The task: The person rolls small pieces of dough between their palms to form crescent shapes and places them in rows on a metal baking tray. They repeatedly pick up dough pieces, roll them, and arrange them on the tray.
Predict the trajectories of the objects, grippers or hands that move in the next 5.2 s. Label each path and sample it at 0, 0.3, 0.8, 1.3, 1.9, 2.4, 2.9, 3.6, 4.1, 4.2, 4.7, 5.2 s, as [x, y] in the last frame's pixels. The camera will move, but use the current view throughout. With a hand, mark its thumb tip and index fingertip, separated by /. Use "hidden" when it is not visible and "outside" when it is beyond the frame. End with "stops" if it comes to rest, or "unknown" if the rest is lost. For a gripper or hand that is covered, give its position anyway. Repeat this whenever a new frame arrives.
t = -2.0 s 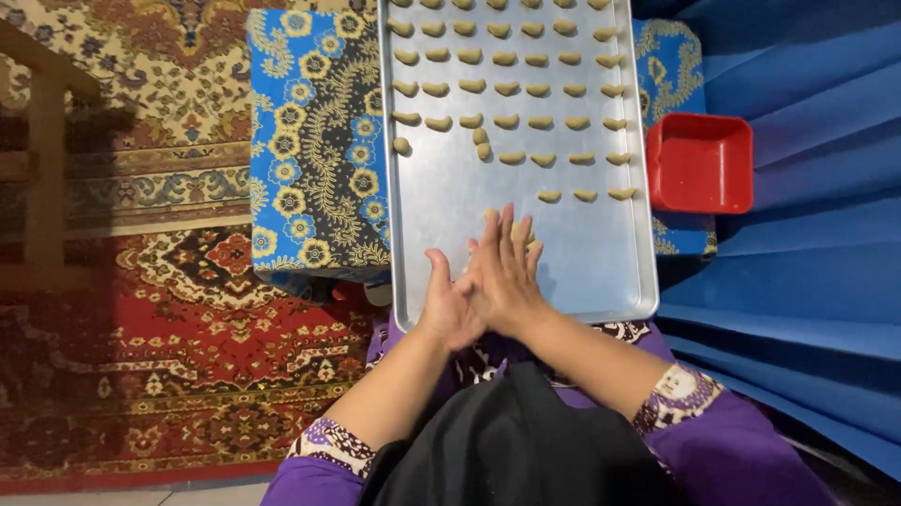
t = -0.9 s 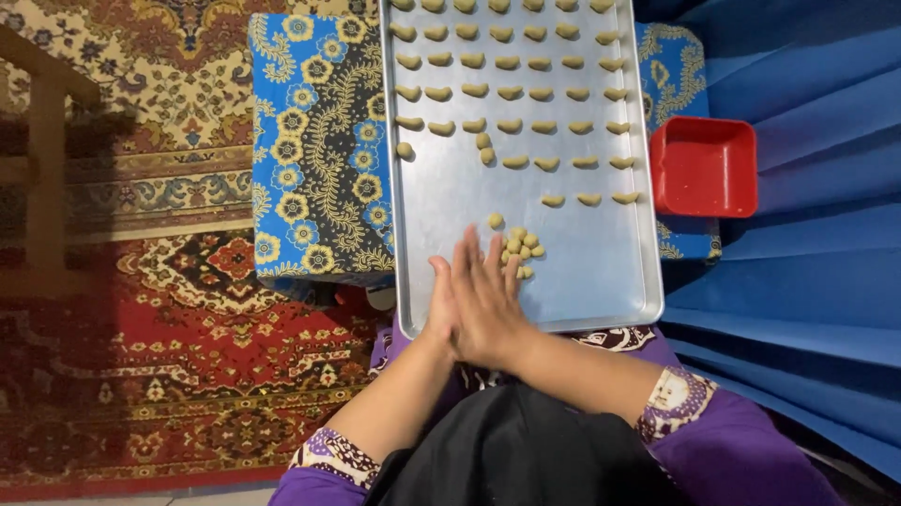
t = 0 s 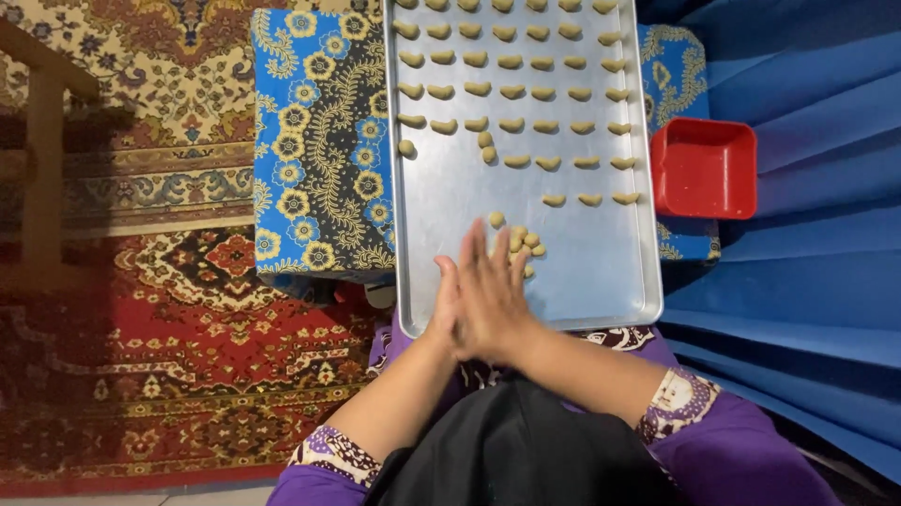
left hand: [435, 250]/[506, 245] [439, 259]/[516, 256] [441, 256]/[513, 254] [436, 245]/[523, 246] [426, 251]/[494, 241] [429, 247]/[498, 239] [432, 254]/[488, 237] [428, 255]/[499, 264] [439, 248]/[516, 254] [437, 250]/[510, 248] [433, 240]/[520, 247] [433, 245]/[500, 227]
right hand: [444, 330]/[468, 235] [478, 269]/[513, 204] [472, 283]/[509, 206] [449, 296]/[488, 220] [439, 353]/[449, 263] [444, 340]/[464, 255] [443, 336]/[472, 250] [475, 286]/[505, 212] [465, 291]/[497, 211] [433, 322]/[463, 235] [442, 311]/[478, 225] [438, 319]/[474, 233]

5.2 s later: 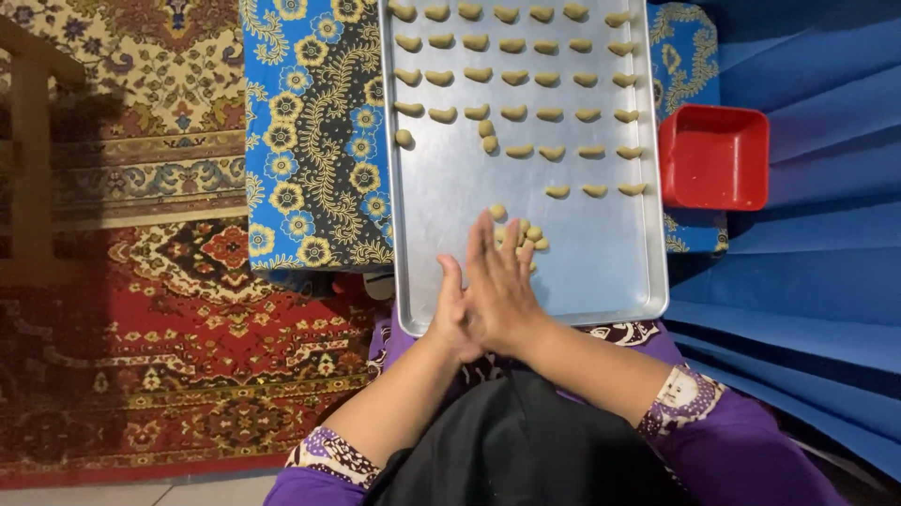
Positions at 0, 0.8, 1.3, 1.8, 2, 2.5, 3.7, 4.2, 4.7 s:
crescent-shaped dough piece: hidden [473, 268] hidden hidden hidden hidden [481, 294] [493, 274] [504, 257]
left hand: [433, 241]/[504, 221] [433, 246]/[501, 234] [435, 248]/[499, 233] [432, 259]/[479, 233] [426, 252]/[475, 228] [424, 251]/[480, 224] [419, 260]/[470, 240] [491, 250]/[475, 233] [472, 248]/[445, 238]
right hand: [440, 317]/[476, 227] [463, 295]/[508, 216] [479, 278]/[510, 208] [470, 269]/[507, 204] [436, 349]/[470, 246] [438, 286]/[498, 205] [474, 309]/[476, 279] [496, 292]/[493, 286] [504, 264]/[510, 249]

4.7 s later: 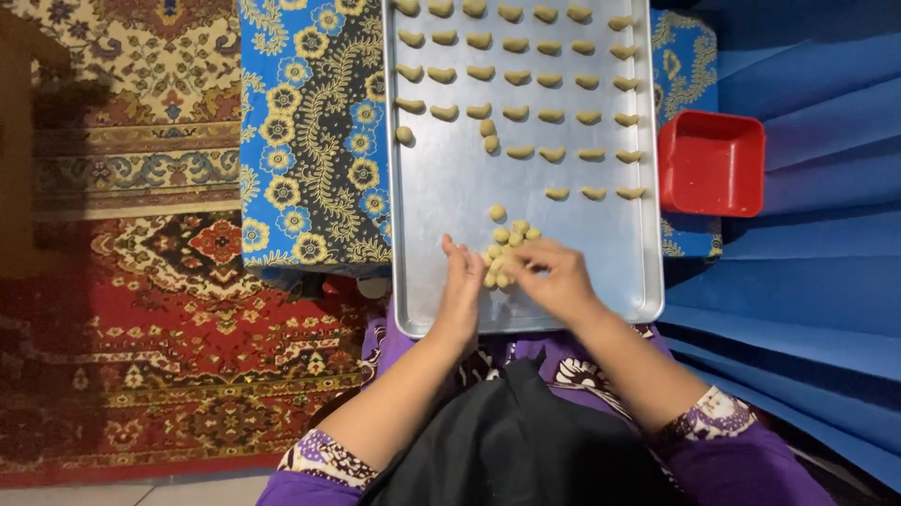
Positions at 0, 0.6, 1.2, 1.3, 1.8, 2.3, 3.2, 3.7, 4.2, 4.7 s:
crescent-shaped dough piece: [504, 259] [528, 200] [520, 199] [518, 197] [513, 189] [519, 194] stops
left hand: [472, 249]/[444, 239] [477, 255]/[470, 256] [477, 255]/[471, 256] [477, 255]/[473, 256] [479, 252]/[478, 253] [478, 255]/[479, 258] stops
right hand: [503, 266]/[509, 251] [527, 205]/[533, 194] [523, 208]/[539, 202] [515, 206]/[537, 219] [514, 200]/[523, 196] [527, 201]/[527, 192] [554, 206]/[559, 181] [524, 204]/[525, 193] [523, 208]/[524, 195] [529, 165]/[527, 136]

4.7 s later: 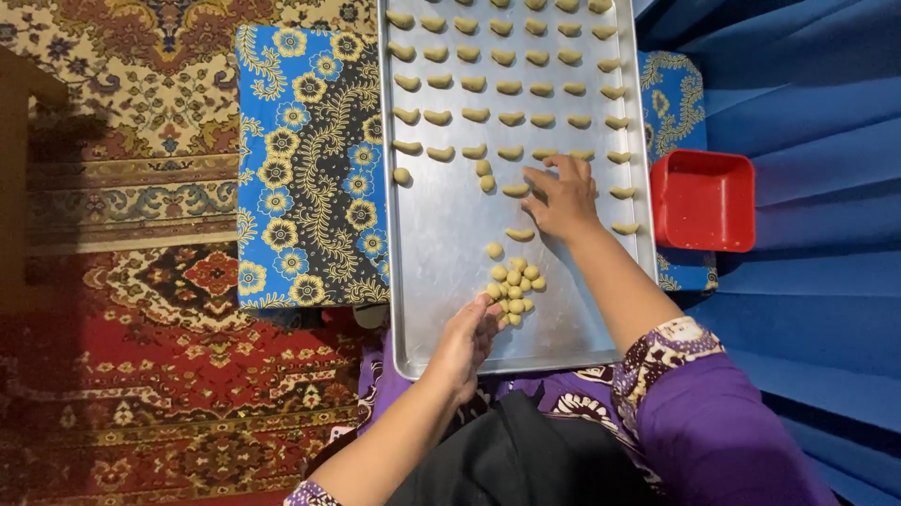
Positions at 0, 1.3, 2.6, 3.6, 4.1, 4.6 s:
small dough ball: [483, 167] [483, 167] [487, 166] [444, 188] stops
right hand: [527, 201]/[525, 173] [522, 243]/[526, 231] [484, 177]/[486, 158] [481, 202]/[484, 177] [478, 193]/[480, 178] [409, 203]/[400, 168]

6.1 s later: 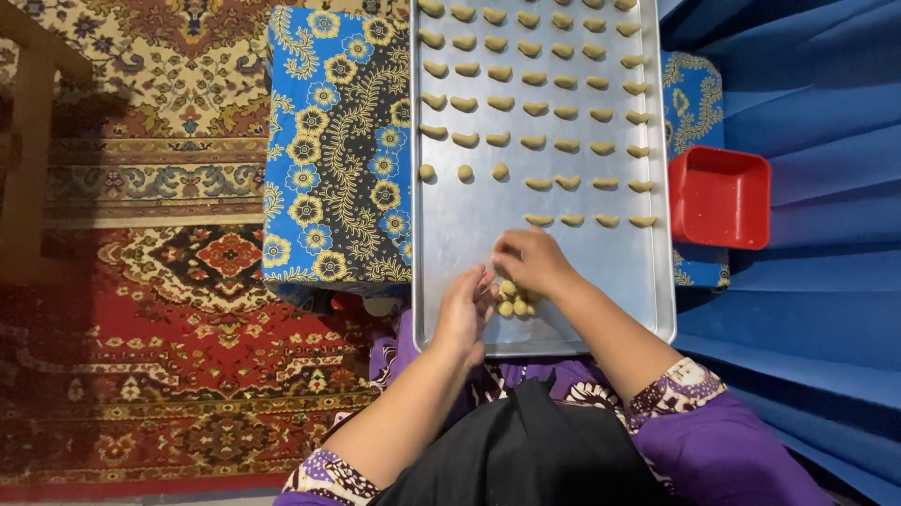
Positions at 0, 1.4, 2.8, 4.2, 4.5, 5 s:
small dough ball: hidden [505, 280] [427, 210] stops
left hand: [479, 267]/[485, 266] [474, 267]/[481, 268] [473, 270]/[476, 267] [502, 284]/[497, 265] stops
right hand: [494, 261]/[498, 256] [498, 295]/[494, 286] [426, 227]/[426, 199] [423, 263]/[433, 246] [433, 273]/[435, 258] [463, 263]/[466, 246]

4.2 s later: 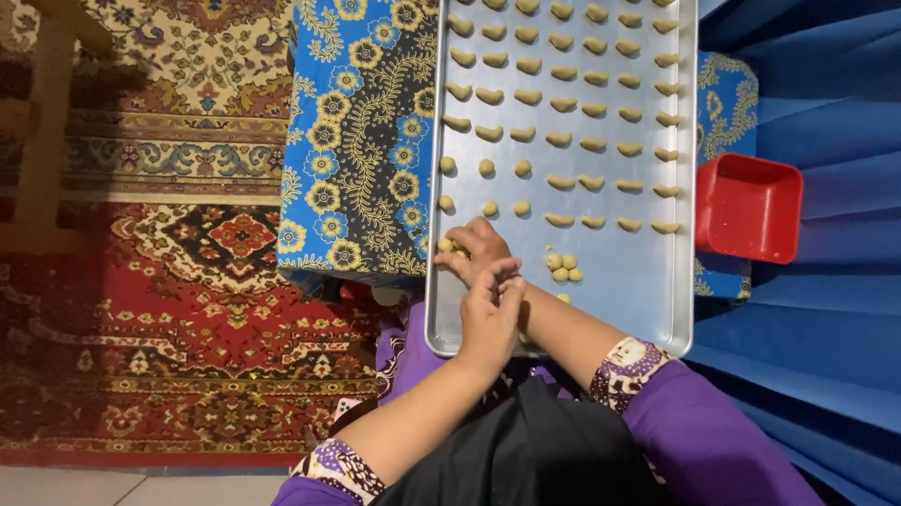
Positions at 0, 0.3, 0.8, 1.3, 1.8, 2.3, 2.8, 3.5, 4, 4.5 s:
small dough ball: hidden hidden hidden hidden hidden hidden hidden [582, 295] [552, 297] [489, 290]
left hand: [518, 283]/[514, 263] [518, 281]/[513, 263] [516, 280]/[511, 264] [563, 314]/[556, 301] [553, 317]/[549, 311] [499, 263]/[495, 253] [533, 297]/[525, 285] [519, 335]/[518, 317] [454, 284]/[457, 290] [448, 290]/[451, 282]
right hand: [438, 256]/[449, 239] [447, 267]/[449, 251] [477, 258]/[482, 241] [499, 265]/[517, 249] [520, 257]/[525, 243] [525, 292]/[536, 269] [517, 259]/[525, 240] [568, 309]/[584, 294] [546, 311]/[554, 291] [490, 304]/[492, 274]

